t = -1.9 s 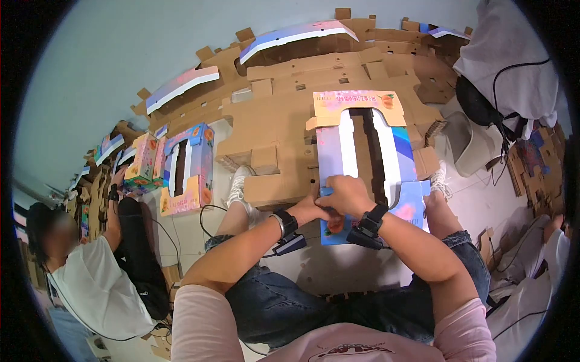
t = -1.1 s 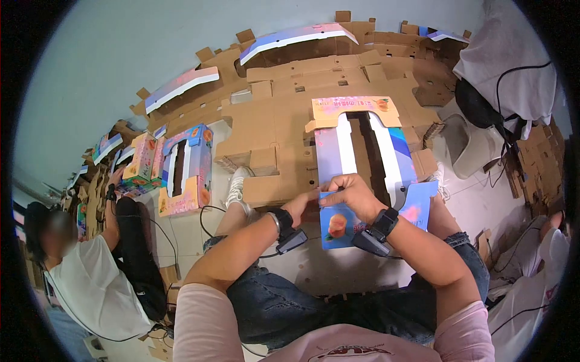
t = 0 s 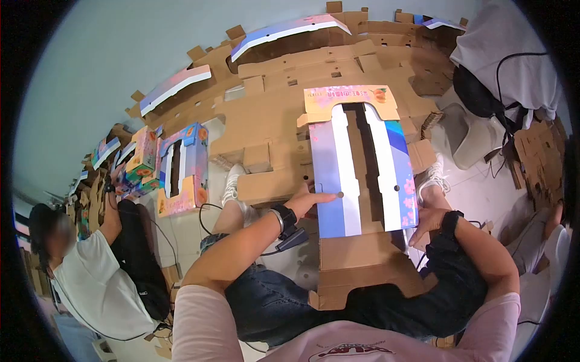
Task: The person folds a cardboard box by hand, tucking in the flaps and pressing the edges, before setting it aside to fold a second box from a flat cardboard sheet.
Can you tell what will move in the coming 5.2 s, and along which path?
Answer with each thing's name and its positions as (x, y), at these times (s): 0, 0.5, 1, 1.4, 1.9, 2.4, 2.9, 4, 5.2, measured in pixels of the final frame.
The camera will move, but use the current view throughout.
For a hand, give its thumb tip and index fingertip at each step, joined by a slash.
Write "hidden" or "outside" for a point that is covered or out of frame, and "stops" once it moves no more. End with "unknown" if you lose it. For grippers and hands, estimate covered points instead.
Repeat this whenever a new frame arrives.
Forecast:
colorful peach-print cardboard box: (361, 167) (363, 168) (360, 150) (380, 146) (399, 193) (415, 214) (430, 99) (360, 153) (356, 153)
left hand: (332, 196)/(320, 182) (335, 195)/(330, 185) (324, 181)/(326, 172) (330, 197)/(311, 140) (341, 221)/(353, 164) (358, 247)/(388, 181) (318, 210)/(305, 121) (350, 219)/(341, 192) (347, 212)/(337, 189)
right hand: (412, 244)/(399, 214) (408, 193)/(399, 185) (408, 192)/(400, 169) (442, 162)/(471, 119) (487, 206)/(482, 143) (521, 220)/(525, 164) (538, 208)/(555, 130) (345, 199)/(349, 172) (372, 177)/(375, 157)

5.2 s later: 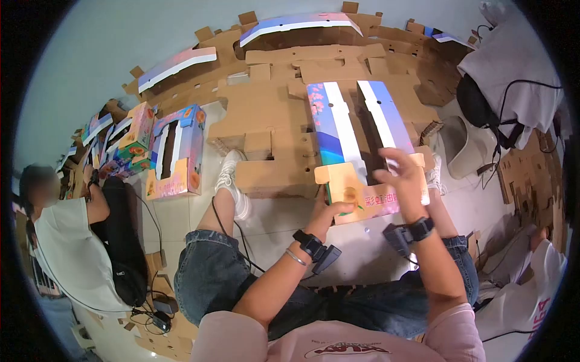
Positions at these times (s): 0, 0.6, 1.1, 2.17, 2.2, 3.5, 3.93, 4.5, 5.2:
colorful peach-print cardboard box: (364, 148) (361, 148) (364, 149) (360, 170) (360, 170) (340, 167) (336, 164) (359, 170) (328, 119)
left hand: (351, 206)/(339, 183) (326, 198)/(326, 193) (320, 194)/(323, 191) (325, 251)/(329, 220) (326, 249)/(327, 216) (311, 232)/(313, 216) (307, 232)/(313, 218) (303, 240)/(299, 213) (271, 196)/(281, 192)
right hand: (379, 173)/(384, 153) (414, 192)/(400, 187) (405, 198)/(392, 194) (404, 201)/(390, 203) (404, 201)/(390, 203) (417, 200)/(419, 178) (400, 208)/(404, 177) (448, 201)/(444, 182) (363, 194)/(359, 191)

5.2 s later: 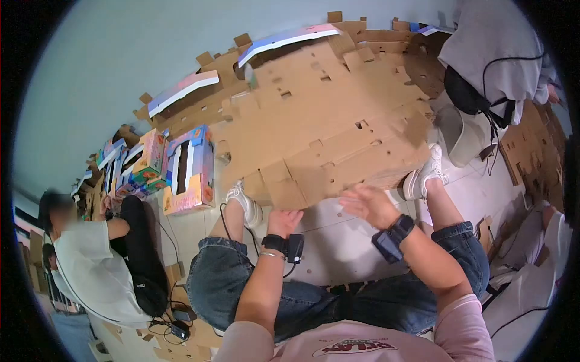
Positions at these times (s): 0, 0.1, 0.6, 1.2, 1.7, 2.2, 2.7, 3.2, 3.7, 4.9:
colorful peach-print cardboard box: (322, 122) (317, 121) (319, 119) (317, 110) (325, 109) stops
left hand: (278, 199)/(287, 196) (284, 197)/(293, 194) (300, 191)/(298, 186) (294, 194)/(294, 193) (288, 179)/(289, 181) (290, 185)/(290, 185) (281, 165)/(281, 166) (281, 181)/(282, 183) (278, 183)/(277, 184) (290, 168)/(278, 154)
right hand: (359, 186)/(356, 184) (372, 180)/(370, 179) (408, 142)/(413, 141) (412, 134)/(414, 131) (407, 160)/(409, 163) (411, 155)/(409, 158) (416, 144)/(415, 150) (402, 154)/(402, 160) (402, 154)/(402, 159) (413, 147)/(406, 161)

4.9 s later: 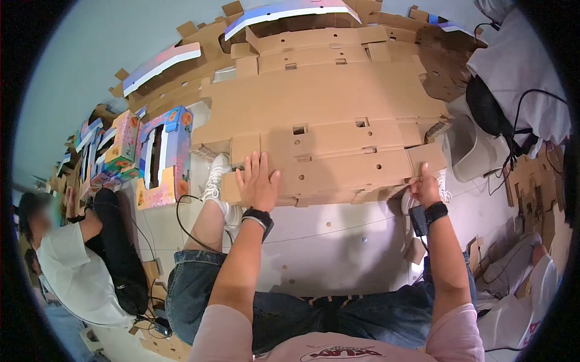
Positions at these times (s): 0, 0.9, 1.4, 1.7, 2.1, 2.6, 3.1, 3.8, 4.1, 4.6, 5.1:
left hand: (277, 173)/(263, 154) (279, 170)/(248, 150) (271, 172)/(247, 153) (255, 169)/(231, 154) (238, 169)/(232, 163) (233, 170)/(233, 172) (231, 163)/(214, 159) (258, 160)/(228, 147) (260, 156)/(232, 147) stops
right hand: (423, 162)/(412, 177) (402, 163)/(409, 149) (405, 154)/(411, 153) (406, 155)/(413, 151) (409, 153)/(419, 151) (409, 152)/(419, 152) unknown

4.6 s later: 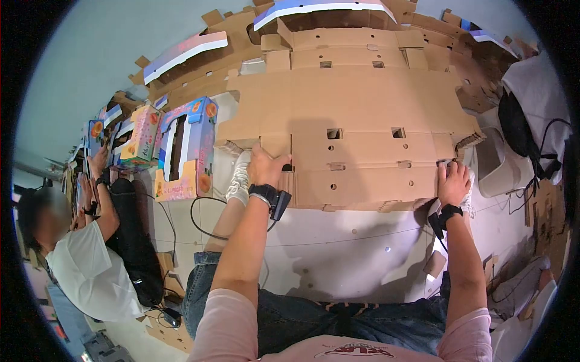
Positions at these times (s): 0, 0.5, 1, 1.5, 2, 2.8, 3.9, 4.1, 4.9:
left hand: (287, 158)/(262, 146) (288, 158)/(263, 145) (292, 174)/(271, 158) (299, 181)/(288, 170) (304, 211)/(290, 170) (302, 209)/(290, 167) (270, 176)/(260, 167) (270, 175)/(264, 169) (267, 169)/(260, 171)

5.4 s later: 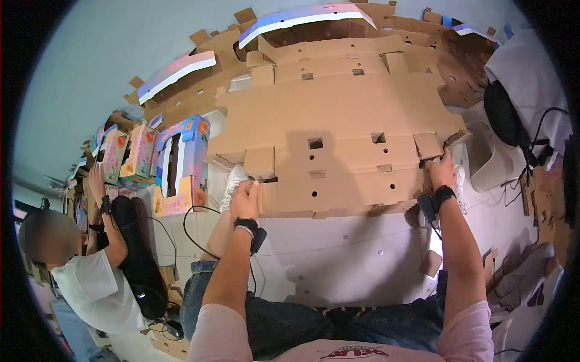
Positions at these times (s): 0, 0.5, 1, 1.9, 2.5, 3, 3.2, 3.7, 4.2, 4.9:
colorful peach-print cardboard box: (180, 166) (180, 166) (180, 166) (179, 167) (177, 185) (184, 145) (250, 128) (348, 177) (347, 177) (313, 208)
left hand: (255, 182)/(250, 184) (257, 182)/(251, 183) (255, 186)/(244, 176) (198, 192)/(181, 188) (191, 210)/(176, 209) (192, 223)/(162, 203) (223, 245)/(196, 210) (245, 223)/(256, 194) (221, 224)/(216, 183) (237, 215)/(221, 179)
right hand: (429, 164)/(446, 151) (434, 156)/(448, 150) (419, 170)/(429, 153) (419, 182)/(427, 166) (418, 180)/(426, 164) (416, 186)/(426, 167) (406, 203)/(418, 182) (431, 230)/(418, 226) (438, 212)/(416, 206) (379, 262)/(374, 239)

